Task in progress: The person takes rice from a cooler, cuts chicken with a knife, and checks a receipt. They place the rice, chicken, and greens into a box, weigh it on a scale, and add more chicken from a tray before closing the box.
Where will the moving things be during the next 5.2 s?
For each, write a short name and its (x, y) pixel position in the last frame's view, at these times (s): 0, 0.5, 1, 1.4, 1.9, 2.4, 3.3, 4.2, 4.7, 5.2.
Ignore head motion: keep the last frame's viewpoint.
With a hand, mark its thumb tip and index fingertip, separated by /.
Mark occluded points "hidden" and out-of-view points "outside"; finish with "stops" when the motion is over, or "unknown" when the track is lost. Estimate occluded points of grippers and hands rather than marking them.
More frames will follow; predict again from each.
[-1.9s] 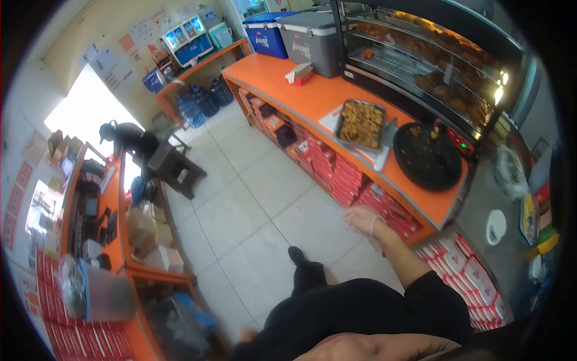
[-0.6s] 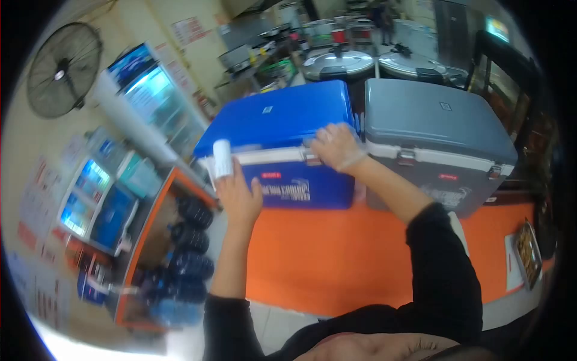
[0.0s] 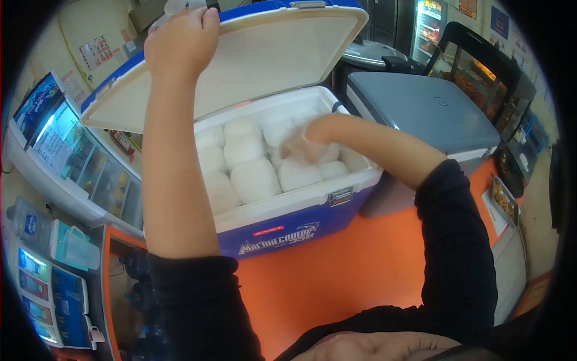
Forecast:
blue cooler lid: (239, 54) (264, 87) (257, 143) stops
white wrapped rice portion: (299, 171) (365, 160) outside outside hidden hidden (536, 169) (537, 147) hidden hidden
orange and blue takeaway box: hidden hidden (441, 309) (402, 295) (491, 341) (531, 285) (525, 170) (520, 152) stops
metal tray of fried pieces: (505, 200) (505, 200) (505, 200) (505, 200) (505, 200) (505, 200) (505, 200) (501, 203) (492, 191) (485, 196)
white paper receipt: (180, 7) (189, 49) (418, 358) (454, 349) (488, 335) hidden hidden hidden (506, 219) (506, 230)
left hand: (212, 7)/(203, 8) (221, 71)/(208, 51) (423, 344)/(423, 340) (402, 306)/(400, 304) (486, 344)/(488, 338) (535, 285)/(540, 275) (536, 159)/(533, 157) (508, 220)/(506, 220) (504, 211)/(501, 214) (499, 220)/(500, 220)
right hand: (308, 159)/(288, 155) (383, 187)/(358, 139) outside outside (472, 350)/(472, 347) (520, 297)/(518, 293) (537, 170)/(534, 166) (522, 121)/(521, 114) (526, 108)/(525, 105) (516, 90)/(514, 88)

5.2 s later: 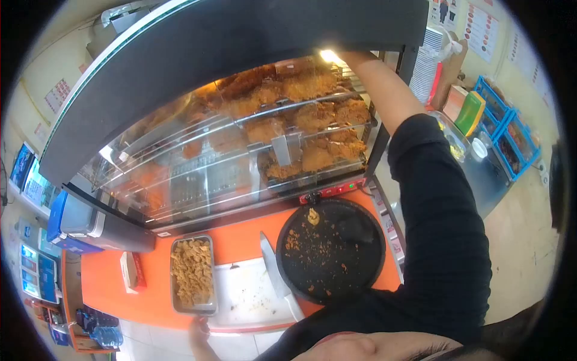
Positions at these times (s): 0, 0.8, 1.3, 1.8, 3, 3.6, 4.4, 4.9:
metal tray of fried pieces: (193, 273) (177, 273) stops
white-handled knife: (278, 275) (278, 275) (278, 275) (277, 272) (253, 290) (264, 282) (250, 304) (279, 272)
fried chicken cutlet: hidden hidden (261, 242) (242, 294) stops
white paper receipt: (224, 333) (199, 350) outside (211, 349) (227, 246) (247, 238) (225, 268) (171, 289)
left hand: (195, 312)/(199, 313) (195, 332)/(202, 333) (209, 350)/(206, 352) (212, 349)/(210, 340) (234, 266)/(232, 247) (249, 257)/(251, 241) (232, 284)/(230, 267) (178, 300)/(177, 286)
right hand: (339, 46)/(340, 44) (361, 78)/(364, 70) (272, 248)/(275, 238) (286, 299)/(287, 289) (254, 299)/(259, 298) (268, 291)/(272, 291) (258, 315)/(260, 311) (276, 300)/(284, 294)

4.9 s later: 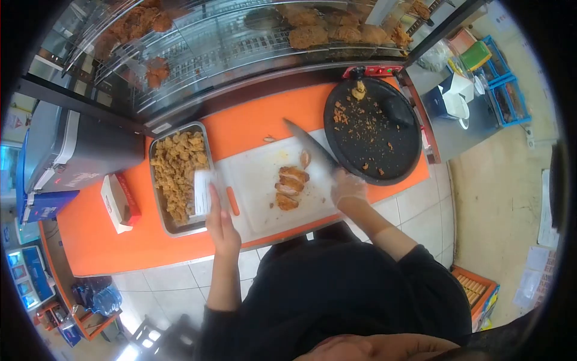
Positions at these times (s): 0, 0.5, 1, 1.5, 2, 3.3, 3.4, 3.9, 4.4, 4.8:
fried chicken cutlet: (290, 187) (285, 188) (293, 186) (459, 94) hidden hidden hidden hidden hidden hidden
white paper receipt: (204, 191) (213, 223) (256, 226) (356, 232) outside outside outside outside outside outside
left hand: (221, 205)/(210, 185) (224, 234)/(211, 213) (271, 239)/(253, 219) (368, 240)/(354, 223) outside outside outside outside outside outside
right hand: (336, 182)/(341, 175) (293, 203)/(275, 177) (303, 188)/(300, 180) (462, 92)/(461, 94) (421, 137)/(409, 126) outside outside outside outside outside

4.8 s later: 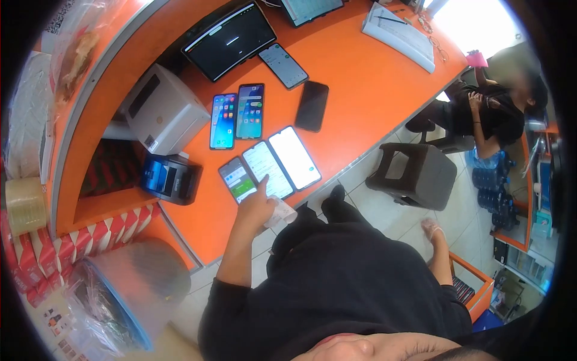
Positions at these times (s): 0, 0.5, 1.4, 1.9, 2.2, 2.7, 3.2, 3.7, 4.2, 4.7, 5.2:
white paper receipt: (281, 212) (398, 220) outside outside outside outside outside outside outside outside outside
white printed order receipt: (278, 218) (366, 262) outside outside outside outside outside hidden hidden hidden hidden
left hand: (269, 199)/(262, 175) (382, 235)/(394, 221) outside outside outside outside outside outside outside outside outside
right hand: (423, 225)/(422, 223) (378, 274)/(379, 269) outside outside outside outside outside outside outside outside outside

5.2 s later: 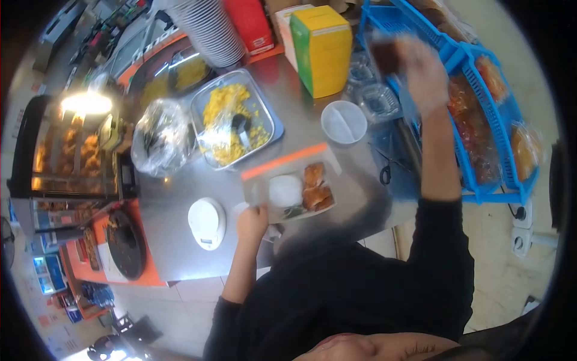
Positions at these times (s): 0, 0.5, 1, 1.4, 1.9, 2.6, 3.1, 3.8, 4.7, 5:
white wrapped rice portion: (286, 190) (283, 187) (291, 169) (276, 345) outside outside outside outside outside hidden
orange and blue takeaway box: (293, 188) (295, 188) (306, 162) (214, 345) outside outside stops
fried chicken cutlet: (316, 188) (312, 187) (316, 178) (221, 344) outside outside outside hidden hidden hidden
white paper receipt: (269, 233) (240, 213) (217, 316) outside outside outside stops
white printed order receipt: hidden hidden (216, 318) outside outside outside outside outside outside outside
dark sauce packet: (386, 56) (283, 207) (299, 190) (282, 349) outside outside outside outside outside hidden
left hand: (262, 203)/(257, 212) (269, 208)/(260, 217) (218, 321)/(200, 315) outside outside outside outside outside outside outside
right hand: (401, 43)/(388, 42) (326, 199)/(333, 195) (343, 201)/(341, 199) (233, 336)/(234, 332) outside outside outside outside outside outside

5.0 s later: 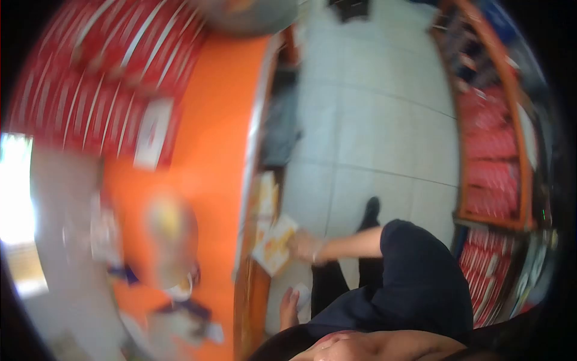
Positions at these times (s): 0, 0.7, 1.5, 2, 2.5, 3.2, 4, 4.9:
white printed order receipt: (301, 298) (468, 106) (489, 24) hidden hidden hidden (500, 37) (543, 243)
yellow and white takeaway box: (276, 245) (485, 79) (486, 29) (506, 42) (506, 42) (506, 42) (517, 52) hidden
rice ball in red-printed wrapper: hidden hidden hidden hidden hidden (508, 38) (512, 52) (542, 267)
left hand: (295, 292)/(290, 285) (494, 54)/(482, 53) (492, 19)/(493, 25) unknown

